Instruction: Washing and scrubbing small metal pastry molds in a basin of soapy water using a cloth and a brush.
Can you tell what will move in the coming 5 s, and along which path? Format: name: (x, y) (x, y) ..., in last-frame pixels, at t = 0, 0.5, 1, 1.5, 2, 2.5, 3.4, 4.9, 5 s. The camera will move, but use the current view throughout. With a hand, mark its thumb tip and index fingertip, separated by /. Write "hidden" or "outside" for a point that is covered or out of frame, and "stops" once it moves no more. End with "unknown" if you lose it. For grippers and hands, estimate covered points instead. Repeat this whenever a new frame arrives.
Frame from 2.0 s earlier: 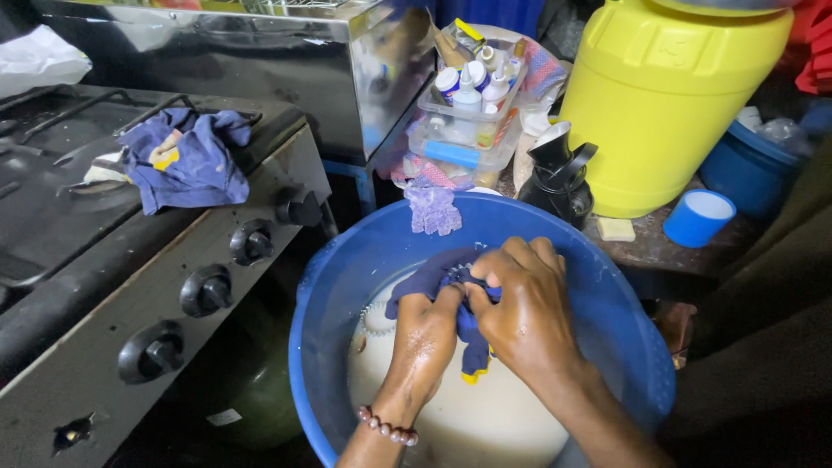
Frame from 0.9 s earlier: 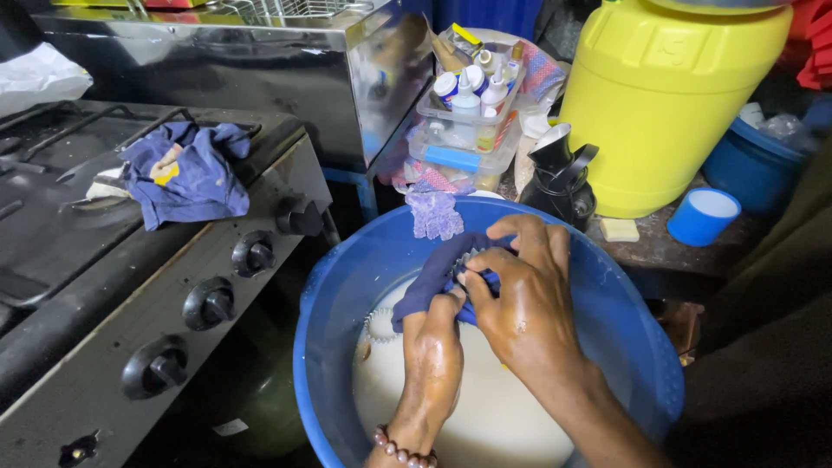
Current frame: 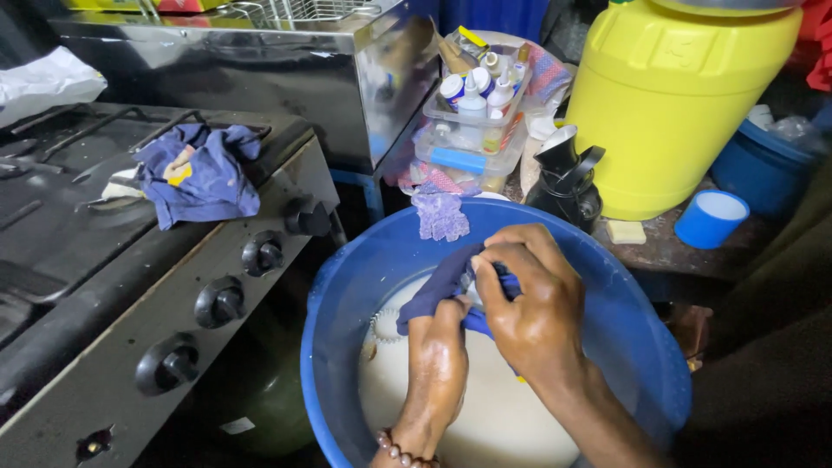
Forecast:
navy cloth with yellow trim: (445, 282) (436, 274) (438, 274) (437, 279) (437, 280) (439, 287) (456, 299) (500, 306) (484, 300)
small fluted metal pastry mold: (473, 279) (469, 264) (469, 266) (468, 272) (466, 280) (469, 288) (490, 297) (491, 266) (487, 268)
left hand: (459, 297)/(484, 273) (445, 285)/(459, 242) (454, 280)/(467, 246) (453, 289)/(475, 255) (449, 292)/(469, 281) (452, 295)/(459, 308) (460, 303)/(487, 286) (514, 299)/(514, 284) (485, 286)/(493, 305)
right hand: (483, 255)/(484, 261) (464, 286)/(464, 270) (470, 279)/(464, 275) (475, 269)/(470, 265) (470, 268)/(468, 268) (469, 268)/(468, 270) (497, 250)/(503, 246) (505, 273)/(513, 276) (503, 268)/(511, 293)

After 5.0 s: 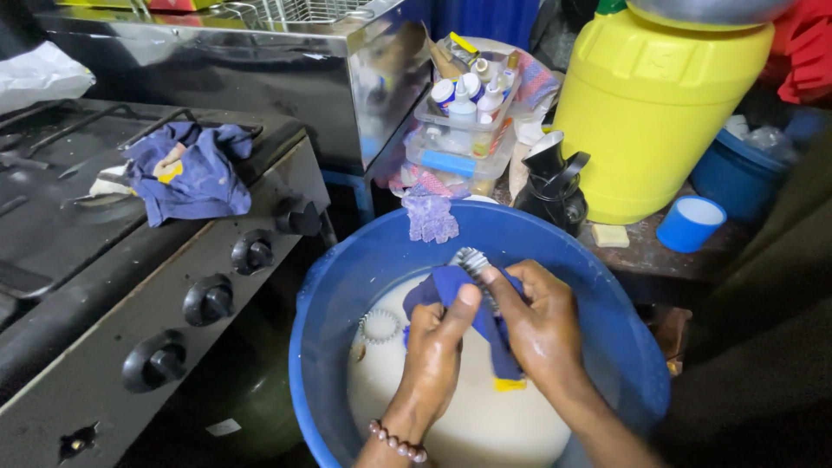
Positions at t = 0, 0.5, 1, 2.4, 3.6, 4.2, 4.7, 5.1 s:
navy cloth with yellow trim: (471, 302) (468, 351) (435, 321) (510, 291) (436, 330) (481, 357) (440, 325) (446, 360)
small fluted metal pastry mold: (474, 270) (465, 294) (494, 286) (404, 255) (411, 277) (419, 290) (421, 275) (421, 281)
left hand: (472, 288)/(480, 306) (418, 259)/(440, 255) (410, 249)/(443, 269) (381, 230)/(409, 248) (436, 258)/(451, 268) (410, 247)/(435, 260) (452, 264)/(454, 267) (454, 271)/(457, 273)
right hand: (490, 271)/(497, 295) (468, 297)/(463, 254) (501, 277)/(493, 278) (537, 235)/(540, 250) (440, 333)/(422, 302) (452, 337)/(445, 323) (444, 310)/(433, 302) (435, 340)/(419, 311)

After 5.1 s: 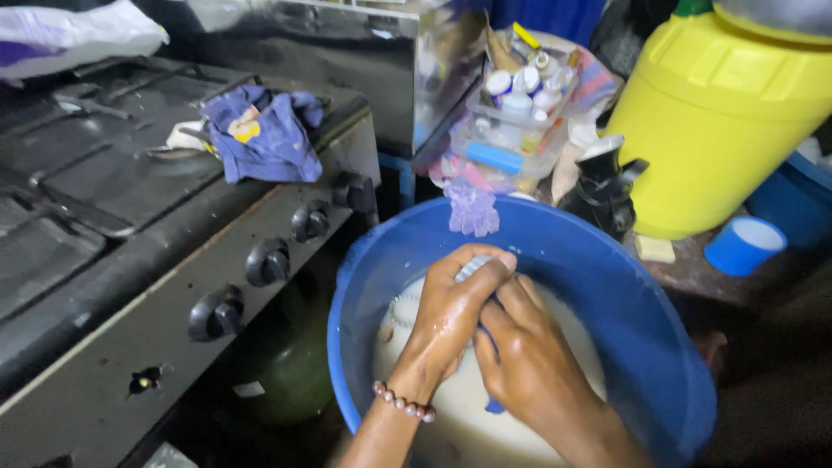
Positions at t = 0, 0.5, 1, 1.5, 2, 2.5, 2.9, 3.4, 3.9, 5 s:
navy cloth with yellow trim: (490, 351) (524, 369) (483, 344) (479, 383) (495, 380) (488, 362) (492, 365) (470, 360) (480, 351) (482, 342)
small fluted metal pastry mold: (473, 269) (466, 275) (471, 268) (485, 278) (480, 288) (484, 276) (471, 270) (474, 264) (474, 259) (466, 266)
left hand: (508, 264)/(511, 266) (467, 236)/(487, 247) (508, 256)/(504, 277) (502, 257)/(477, 287) (492, 247)/(464, 277) (484, 248)/(506, 233) (469, 242)/(498, 223) (494, 261)/(512, 238) (487, 255)/(507, 223) (493, 259)/(505, 241)
right hand: (480, 330)/(467, 299) (498, 340)/(500, 314) (496, 326)/(489, 314) (492, 321)/(463, 316) (509, 341)/(483, 318) (474, 329)/(484, 320) (491, 312)/(487, 295) (481, 331)/(454, 309) (483, 307)/(478, 287) (468, 332)/(472, 315)

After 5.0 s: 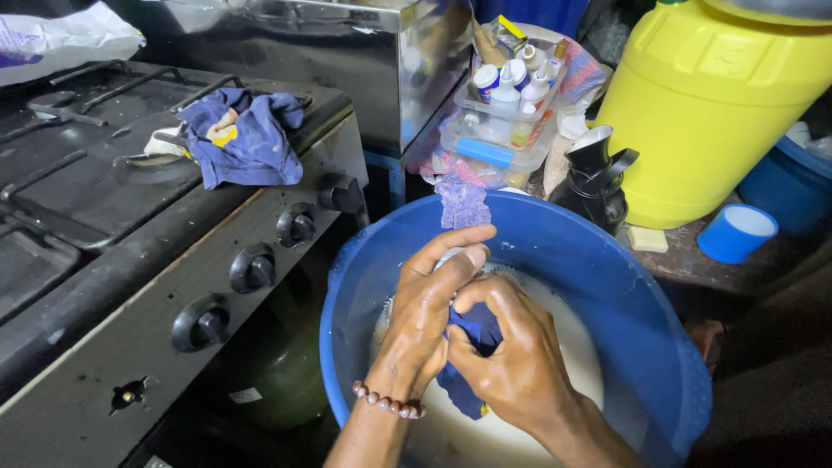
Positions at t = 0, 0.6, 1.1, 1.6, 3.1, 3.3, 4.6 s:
navy cloth with yellow trim: (473, 338) (482, 355) (464, 324) (466, 337) (558, 281) (546, 326) (549, 325)
small fluted metal pastry mold: (455, 263) (434, 264) (463, 254) (474, 269) (465, 288) (483, 304) (473, 292)
left hand: (481, 255)/(494, 236) (423, 238)/(445, 226) (470, 254)/(480, 245) (480, 262)/(478, 259) (480, 258)/(489, 254) (510, 284)/(519, 278) (502, 283)/(510, 256)
right hand: (459, 329)/(462, 311) (490, 300)/(488, 273) (459, 304)/(450, 281) (448, 316)/(445, 305) (558, 245)/(544, 227) (546, 254)/(549, 219) (528, 258)/(521, 267)

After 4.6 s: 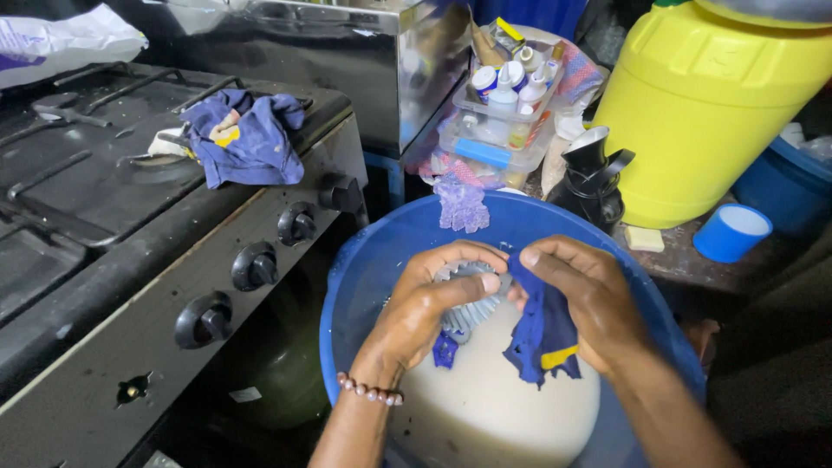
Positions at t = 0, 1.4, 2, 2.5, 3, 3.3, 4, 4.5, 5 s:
navy cloth with yellow trim: (543, 325) (509, 325) (540, 337) (501, 319) (465, 335) (465, 323) (475, 335) stops
small fluted metal pastry mold: (468, 292) (470, 278) (476, 282) (475, 280) (480, 279) (474, 282) (478, 280) (468, 279) (458, 278)
left hand: (496, 283)/(504, 257) (496, 249)/(500, 241) (508, 259)/(509, 248) (477, 241)/(490, 258) (499, 264)/(493, 271) (497, 260)/(492, 270) (485, 258)/(478, 269) (468, 250)/(463, 263) (451, 244)/(452, 258)
right hand: (523, 259)/(516, 268) (502, 275)/(506, 260) (518, 275)/(516, 258) (481, 307)/(466, 299) (480, 318)/(472, 330) (488, 316)/(463, 312) (467, 332)/(456, 318) (461, 327)/(450, 314) (464, 322)/(453, 313)

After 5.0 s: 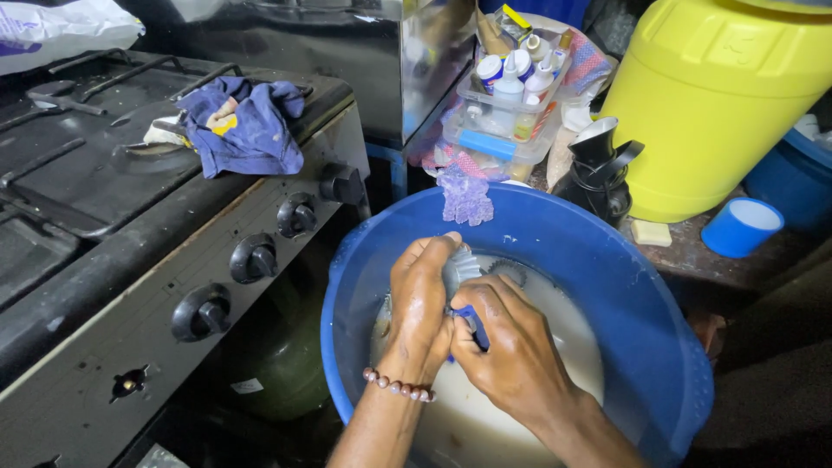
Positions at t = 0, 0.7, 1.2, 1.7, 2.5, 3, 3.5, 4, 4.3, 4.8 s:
navy cloth with yellow trim: (473, 325) (517, 336) (495, 334) (467, 314) (482, 366) (476, 353) (468, 334) (464, 334) (466, 337) (475, 339)
small fluted metal pastry mold: (462, 270) (445, 267) (474, 269) (462, 259) hidden hidden (478, 265) (468, 275) (471, 276) (465, 299)
left hand: (454, 236)/(455, 251) (438, 220)/(449, 234) (482, 239)/(483, 244) (490, 250)/(485, 256) (479, 247)/(484, 252) (479, 249)/(480, 253) (482, 250)/(479, 259) (475, 254)/(471, 264) (475, 262)/(471, 266) (489, 267)/(485, 260)
right hand: (467, 316)/(456, 306) (499, 296)/(501, 278) (475, 299)/(463, 290) (466, 327)/(449, 283) (479, 309)/(460, 314) (466, 291)/(452, 291) (470, 316)/(444, 303) (461, 327)/(445, 310) (459, 329)/(448, 311) (471, 315)/(462, 306)

